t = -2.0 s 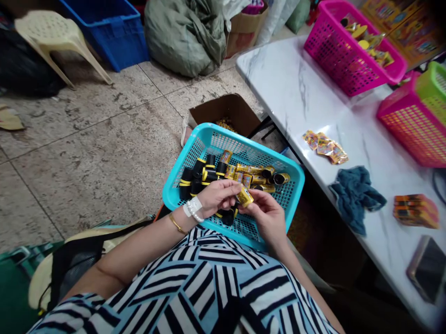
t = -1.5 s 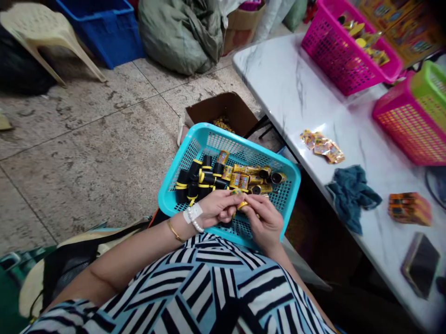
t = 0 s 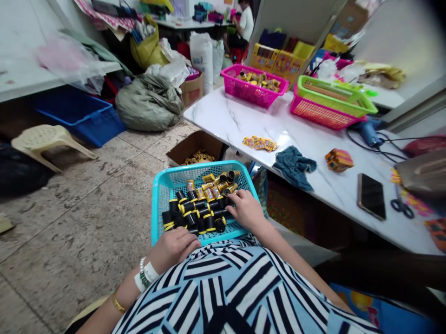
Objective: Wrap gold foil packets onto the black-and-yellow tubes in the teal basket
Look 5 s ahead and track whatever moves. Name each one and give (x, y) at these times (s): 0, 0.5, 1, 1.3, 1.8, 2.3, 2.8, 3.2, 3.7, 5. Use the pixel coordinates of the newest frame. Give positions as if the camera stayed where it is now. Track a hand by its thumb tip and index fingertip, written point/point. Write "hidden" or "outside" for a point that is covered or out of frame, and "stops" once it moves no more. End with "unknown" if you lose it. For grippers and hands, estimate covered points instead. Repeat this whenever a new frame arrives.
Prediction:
left hand: (198, 240)/(198, 240) (214, 225)/(213, 223) (219, 212)/(214, 217) (218, 207)/(217, 200) (204, 208)/(205, 204) (207, 211)/(207, 202) (200, 197)/(198, 191) (215, 209)/(214, 191) (204, 205)/(201, 202) (197, 197)/(197, 201)
right hand: (230, 204)/(229, 196) (238, 205)/(235, 196) (227, 208)/(227, 207) (228, 211)/(226, 202) (230, 174)/(228, 168) (318, 154)/(320, 150) (286, 159)/(297, 153) (214, 210)/(204, 199) (261, 146)/(260, 141) (215, 194)/(218, 204)

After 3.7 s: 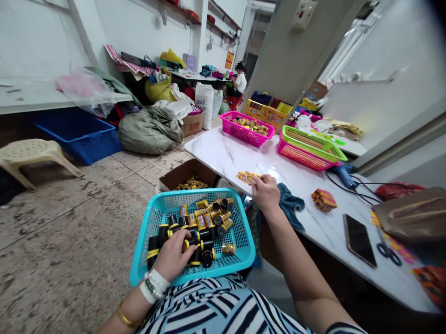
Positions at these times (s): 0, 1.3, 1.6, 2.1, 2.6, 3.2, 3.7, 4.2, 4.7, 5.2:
gold foil packet: hidden (202, 239) (203, 243) (200, 243) (200, 239) (199, 240) (197, 239) (185, 236) (191, 237) (192, 240)
left hand: (194, 241)/(192, 238) (189, 233)/(189, 238) (193, 237)/(194, 245) (197, 240)/(195, 245) (187, 234)/(193, 242) (193, 236)/(195, 242) (192, 237)/(191, 240) (183, 231)/(182, 234) (188, 230)/(188, 233) (191, 231)/(191, 238)
right hand: (254, 181)/(253, 177) (208, 230)/(210, 242) (211, 234)/(210, 242) (204, 237)/(202, 237) (204, 234)/(208, 247) (202, 238)/(205, 247) (195, 243)/(197, 245) (188, 264)/(196, 251) (203, 246)/(198, 224) (205, 245)/(194, 237)

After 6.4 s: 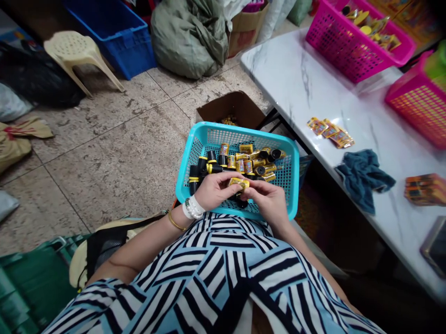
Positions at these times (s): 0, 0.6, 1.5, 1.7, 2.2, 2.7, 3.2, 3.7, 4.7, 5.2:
gold foil packet: (238, 184) (240, 187) (270, 148) hidden hidden hidden hidden hidden hidden hidden
black-and-yellow tube: (240, 185) (241, 188) (270, 148) hidden hidden hidden hidden hidden hidden hidden
gold foil packet: hidden hidden hidden hidden hidden hidden hidden (311, 120) (236, 178) (239, 180)
left hand: (242, 187)/(246, 178) (242, 174)/(239, 189) (240, 176)/(238, 181) (239, 189)/(235, 190) (255, 201)/(247, 206) (249, 193)/(242, 199) (248, 190)/(241, 197) (246, 177)/(240, 185) (231, 180)/(232, 183) (234, 176)/(235, 181)
right hand: (244, 189)/(244, 181) (244, 195)/(244, 180) (276, 154)/(275, 144) (278, 174)/(273, 171) (347, 135)/(348, 128) (364, 161)/(355, 162) (316, 129)/(330, 117) (305, 128)/(304, 128) (239, 176)/(238, 176) (244, 173)/(243, 182)

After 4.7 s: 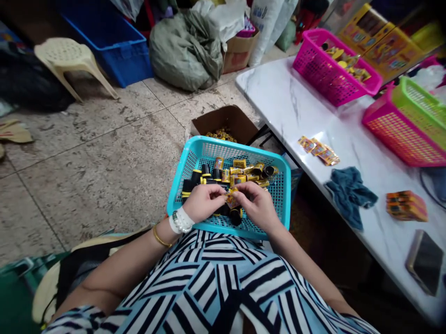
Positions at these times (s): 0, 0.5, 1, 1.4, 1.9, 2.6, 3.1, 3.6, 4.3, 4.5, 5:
gold foil packet: (231, 195) (234, 198) (231, 195) (228, 203) (229, 196) (231, 195) (233, 199) (235, 200) (239, 202) stops
left hand: (227, 197)/(227, 200) (229, 195)/(231, 199) (226, 191)/(223, 196) (228, 195)/(224, 196) (229, 186)/(224, 193) (227, 186)/(224, 188) (246, 201)/(244, 198) (246, 204)/(248, 198) (245, 196)/(238, 206) (244, 195)/(237, 207) (241, 191)/(239, 205)
right hand: (234, 194)/(233, 193) (240, 191)/(239, 200) (240, 191)/(238, 199) (234, 212)/(233, 196) (248, 201)/(246, 188) (238, 206)/(247, 194) (241, 209)/(241, 192) (242, 205)/(245, 201) (245, 208)/(245, 200) (244, 207)/(244, 205) (239, 211)/(239, 199)

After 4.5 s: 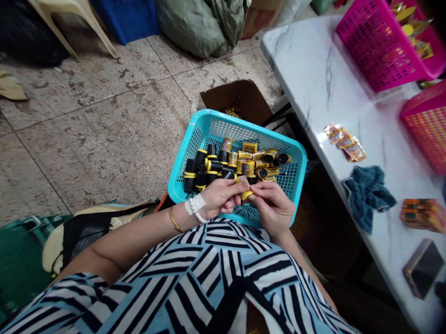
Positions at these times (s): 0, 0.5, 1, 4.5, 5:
small bunch of gold foil packets: hidden hidden (343, 129) (343, 129) (326, 127)
left hand: (254, 182)/(243, 193) (251, 178)/(246, 192) (247, 181)/(246, 185) (192, 109)/(196, 115) (234, 182)/(229, 182)
right hand: (252, 195)/(252, 193) (246, 198)/(247, 185) (328, 169)/(328, 159) unknown

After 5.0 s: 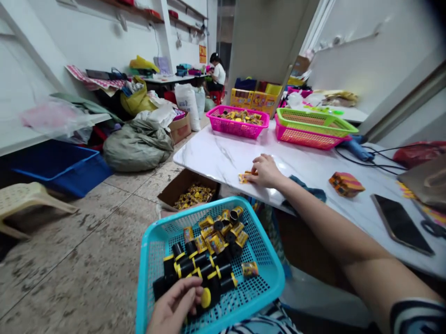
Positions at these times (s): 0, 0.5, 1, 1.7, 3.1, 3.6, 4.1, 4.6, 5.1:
small bunch of gold foil packets: (246, 177) (254, 177) (211, 275) (211, 276) (214, 271) (207, 274) stops
black-and-yellow tube: hidden hidden hidden hidden hidden hidden (228, 286) (226, 285) (227, 266)
left hand: (199, 286)/(203, 282) (189, 282)/(194, 278) (197, 279)/(197, 271) (202, 267)/(205, 275) (204, 274)/(213, 279) (202, 272)/(206, 279) (195, 273)/(195, 284) (191, 271)/(189, 286) (194, 270)/(195, 275)
right hand: (246, 177)/(252, 174) (253, 180)/(257, 179) (218, 271)/(216, 272) (216, 269)/(216, 271) (218, 247)/(227, 263) (211, 262)/(208, 259) (236, 283)/(240, 281) (224, 289)/(235, 286) (228, 275)/(228, 260)

